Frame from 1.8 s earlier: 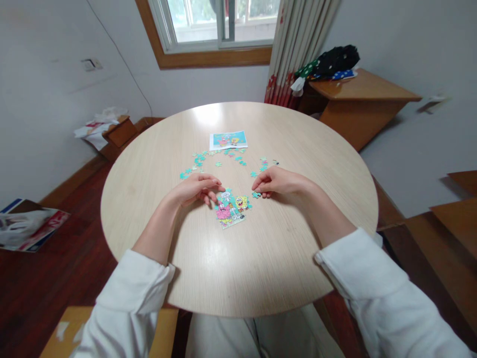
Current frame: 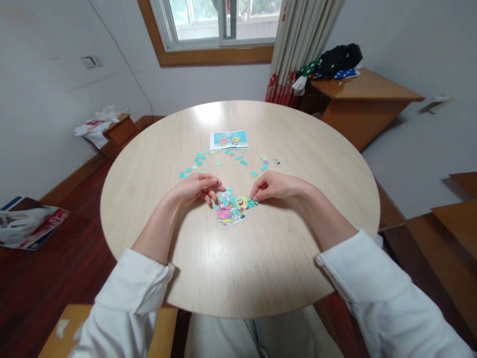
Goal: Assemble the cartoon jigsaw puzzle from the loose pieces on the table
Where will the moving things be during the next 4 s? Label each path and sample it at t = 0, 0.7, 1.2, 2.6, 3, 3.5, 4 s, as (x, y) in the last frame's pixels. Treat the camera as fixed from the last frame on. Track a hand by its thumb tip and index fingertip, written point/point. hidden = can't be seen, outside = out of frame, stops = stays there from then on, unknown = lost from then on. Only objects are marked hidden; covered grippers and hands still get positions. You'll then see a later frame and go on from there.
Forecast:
left hand: (220, 183)/(220, 186) (220, 182)/(220, 186) (220, 182)/(220, 186) (206, 173)/(196, 175) (205, 171)/(196, 174) (204, 170)/(196, 172) (207, 171)/(195, 175)
right hand: (254, 203)/(253, 203) (254, 203)/(258, 200) (252, 204)/(259, 201) (254, 175)/(254, 173) (254, 176)/(254, 175) (259, 174)/(250, 174) (255, 179)/(255, 177)

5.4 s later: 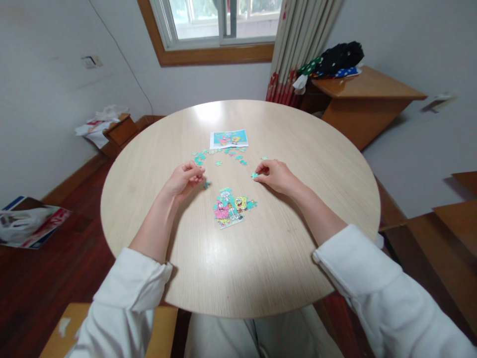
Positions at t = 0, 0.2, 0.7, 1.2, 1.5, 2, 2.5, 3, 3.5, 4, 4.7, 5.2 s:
teal puzzle piece: (255, 176) (255, 176) (256, 167) (251, 170) (245, 175) (236, 185) (235, 191) stops
right hand: (255, 179)/(255, 176) (255, 179)/(254, 176) (254, 171)/(251, 171) (251, 171)/(249, 169) (245, 176)/(245, 175) (237, 187)/(236, 186) (235, 192)/(235, 192) stops

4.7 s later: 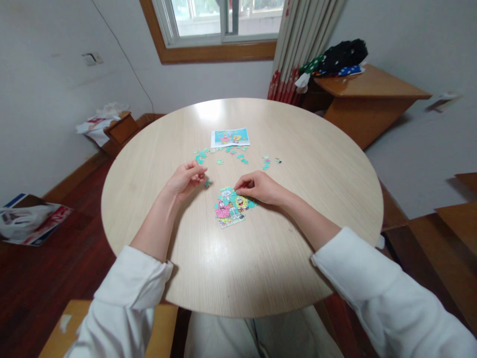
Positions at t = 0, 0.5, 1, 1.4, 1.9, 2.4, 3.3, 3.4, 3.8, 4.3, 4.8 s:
partly assembled cartoon puzzle: (231, 206) (231, 206) (231, 206) (231, 206) (231, 206) (234, 204) (234, 205) (234, 205) (240, 203) stops
left hand: (209, 170)/(194, 175) (209, 170)/(195, 175) (210, 171)/(194, 175) (210, 170)/(194, 175) (210, 169)/(194, 174) (209, 169)/(194, 174) (209, 170)/(194, 175) (208, 169)/(194, 175) (209, 169)/(193, 175) (195, 162)/(186, 169) (197, 170)/(192, 175)
right hand: (236, 193)/(235, 195) (236, 194)/(236, 192) (236, 195)/(238, 190) (237, 196)/(239, 192) (235, 190)/(232, 192) (244, 191)/(234, 200) (248, 193)/(235, 205) (247, 196)/(234, 207) (250, 195)/(238, 206) (250, 178)/(240, 182) (266, 166)/(256, 161)

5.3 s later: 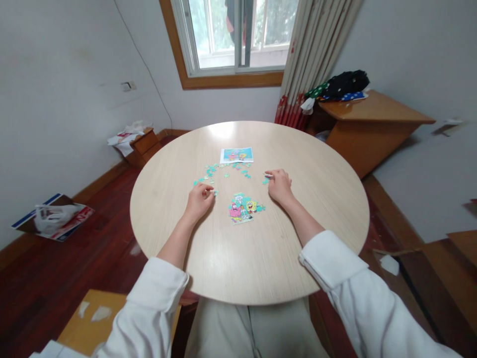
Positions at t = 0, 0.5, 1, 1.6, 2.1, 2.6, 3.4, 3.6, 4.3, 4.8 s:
right hand: (274, 181)/(265, 174) (270, 180)/(264, 178) (268, 180)/(266, 179) (267, 180)/(267, 180) (270, 179)/(267, 180) (272, 178)/(266, 179) (269, 180)/(262, 180) (268, 179)/(263, 179) (250, 173)/(246, 174) (241, 175)/(238, 175)

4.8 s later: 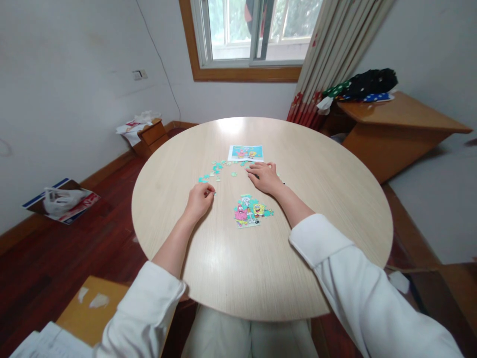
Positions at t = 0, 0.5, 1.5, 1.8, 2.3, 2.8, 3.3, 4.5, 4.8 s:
teal and pink puzzle piece: hidden (253, 173) (236, 189) (233, 192) (233, 194) (232, 197) (233, 200) (235, 204) (235, 205)
right hand: (249, 174)/(245, 174) (250, 175)/(247, 174) (234, 190)/(233, 185) (234, 195)/(228, 188) (235, 195)/(228, 195) (235, 197)/(217, 182) (235, 198)/(218, 189) (235, 202)/(217, 193) (236, 202)/(219, 195)

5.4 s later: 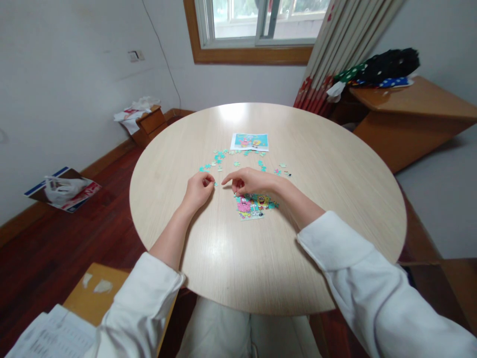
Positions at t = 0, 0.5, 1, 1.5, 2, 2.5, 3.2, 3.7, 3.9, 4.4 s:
left hand: (211, 183)/(214, 184) (211, 184)/(214, 184) (211, 184)/(214, 184) (211, 183)/(214, 184) (211, 183)/(213, 184) (208, 178)/(210, 179) (204, 173)/(207, 175) (215, 185)/(213, 183) stops
right hand: (238, 194)/(221, 189) (237, 195)/(223, 188) (247, 189)/(240, 179) (235, 214)/(239, 191) (234, 210)/(240, 188) (232, 210)/(239, 188) (272, 170)/(281, 153) (283, 165)/(294, 154) (284, 167)/(293, 156) (276, 173)/(272, 170)

